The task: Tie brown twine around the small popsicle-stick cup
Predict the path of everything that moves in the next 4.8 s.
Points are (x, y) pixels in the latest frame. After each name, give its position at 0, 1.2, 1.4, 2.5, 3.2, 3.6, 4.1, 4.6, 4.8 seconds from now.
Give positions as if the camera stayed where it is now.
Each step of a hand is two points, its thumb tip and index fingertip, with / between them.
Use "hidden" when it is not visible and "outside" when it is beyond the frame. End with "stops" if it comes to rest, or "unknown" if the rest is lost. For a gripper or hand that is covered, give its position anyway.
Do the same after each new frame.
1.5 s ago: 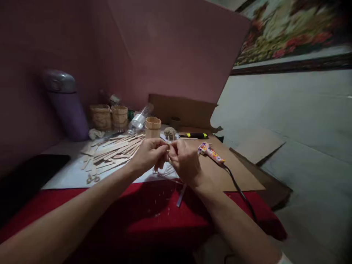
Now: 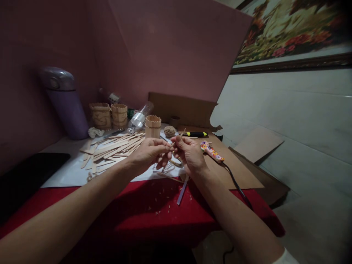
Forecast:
length of brown twine: (172, 145) (168, 143) (168, 145) (168, 145) (167, 144) (168, 144) (169, 143) (163, 148) (165, 143)
left hand: (174, 148)/(173, 152) (172, 142)/(169, 147) (171, 144)/(169, 149) (172, 144)/(169, 151) (170, 143)/(167, 151) (171, 144)/(167, 152) (171, 145)/(169, 150) (168, 144)/(164, 149) (168, 141)/(164, 149)
right hand: (175, 135)/(173, 141) (172, 144)/(168, 144) (171, 146)/(165, 143) (171, 145)/(169, 146) (171, 144)/(168, 146) (172, 144)/(170, 146) (173, 142)/(172, 144) (160, 182)/(155, 182) (166, 144)/(168, 157)

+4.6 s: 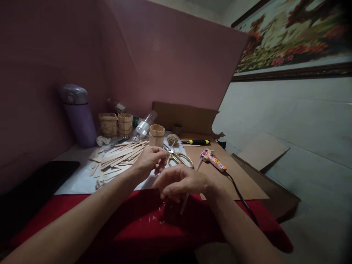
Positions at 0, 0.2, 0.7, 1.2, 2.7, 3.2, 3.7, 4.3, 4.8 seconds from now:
small popsicle-stick cup: (157, 136) (157, 136) (157, 136) (157, 136) (157, 136) (157, 136) (157, 136) (156, 138) (158, 147)
length of brown twine: (167, 157) (170, 153) (174, 156) (176, 151) (174, 150) (158, 146) (156, 143) (157, 142) (160, 139)
left hand: (172, 153)/(168, 158) (172, 151)/(169, 158) (177, 159)/(176, 162) (170, 149)/(168, 157) (158, 153)/(155, 157) (139, 146)/(144, 146) (143, 140)/(147, 139) (153, 141)/(155, 141) (157, 139)/(158, 138)
right hand: (165, 192)/(160, 191) (170, 154)/(172, 166) (175, 147)/(173, 156) (186, 140)/(187, 148) (196, 137)/(196, 143) (171, 142)/(174, 145) (161, 142)/(163, 142) (162, 144)/(159, 145) (166, 143)/(162, 143)

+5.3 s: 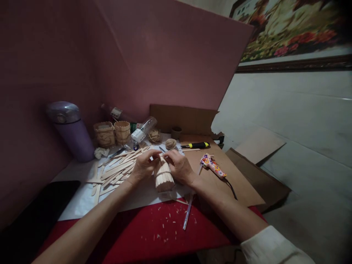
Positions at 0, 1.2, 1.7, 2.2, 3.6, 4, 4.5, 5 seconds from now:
small popsicle-stick cup: (164, 176) (162, 174) (162, 174) hidden (156, 145) stops
length of brown twine: (162, 155) (167, 158) (175, 165) (173, 167) stops
left hand: (159, 159)/(162, 154) (141, 150)/(147, 148) (151, 161)/(151, 157) unknown
right hand: (167, 159)/(163, 158) (174, 155)/(175, 157) (175, 158)/(176, 161) (178, 157)/(178, 161) (173, 162)/(171, 164) (172, 164)/(170, 166) (172, 165)/(172, 169) (173, 165)/(173, 170)

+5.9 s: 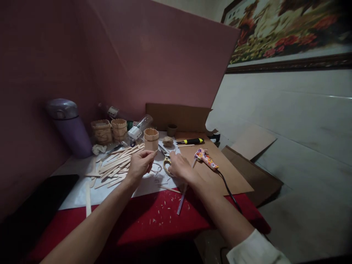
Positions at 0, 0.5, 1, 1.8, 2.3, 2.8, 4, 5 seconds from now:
length of brown twine: (157, 162) (155, 162) (158, 161) (158, 162) (157, 158) hidden (159, 147) (163, 150)
gold-handled scissors: (168, 161) (191, 178) (178, 175) (177, 175) (178, 170) (166, 175) (158, 182) (158, 182)
right hand: (172, 166)/(170, 159) (190, 185)/(188, 182) (176, 170)/(177, 178) (171, 176)/(176, 178) (171, 176)/(175, 177) (170, 177)/(169, 173) (167, 145)/(167, 149) (167, 153)/(167, 157)

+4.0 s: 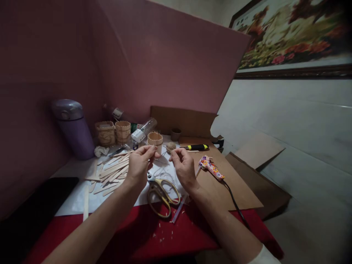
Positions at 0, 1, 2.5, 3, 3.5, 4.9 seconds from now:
length of brown twine: (163, 153) (167, 156) (169, 155) (166, 155) (164, 155) (167, 160)
left hand: (159, 144)/(157, 148) (165, 154)/(164, 154) (162, 153)/(161, 153) (160, 152)/(159, 150) (159, 152)/(158, 150) (168, 159)/(167, 159)
right hand: (173, 151)/(172, 155) (171, 160)/(171, 163) (177, 156)/(176, 159) (174, 158)/(173, 160) (175, 162)/(168, 161) (168, 163)/(168, 165)

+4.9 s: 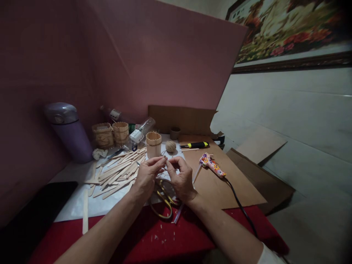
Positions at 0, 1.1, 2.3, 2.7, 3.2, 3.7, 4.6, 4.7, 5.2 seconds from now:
length of brown twine: (166, 160) (158, 157) (168, 157) (166, 157) (167, 159) (172, 159) (149, 152) (149, 153) (155, 162)
left hand: (167, 159)/(166, 159) (156, 134)/(153, 136) (170, 159)/(166, 157) (169, 157)/(165, 154) (169, 159)/(166, 157) (174, 162)/(174, 167) (136, 131)/(135, 133) (130, 134)/(129, 136) (140, 150)/(144, 146)
right hand: (167, 163)/(168, 165) (163, 162)/(159, 161) (169, 158)/(168, 162) (167, 159)/(165, 159) (167, 161)/(167, 163) (175, 153)/(175, 157) (164, 161)/(162, 164) (165, 160)/(164, 165) (164, 163)/(163, 168)

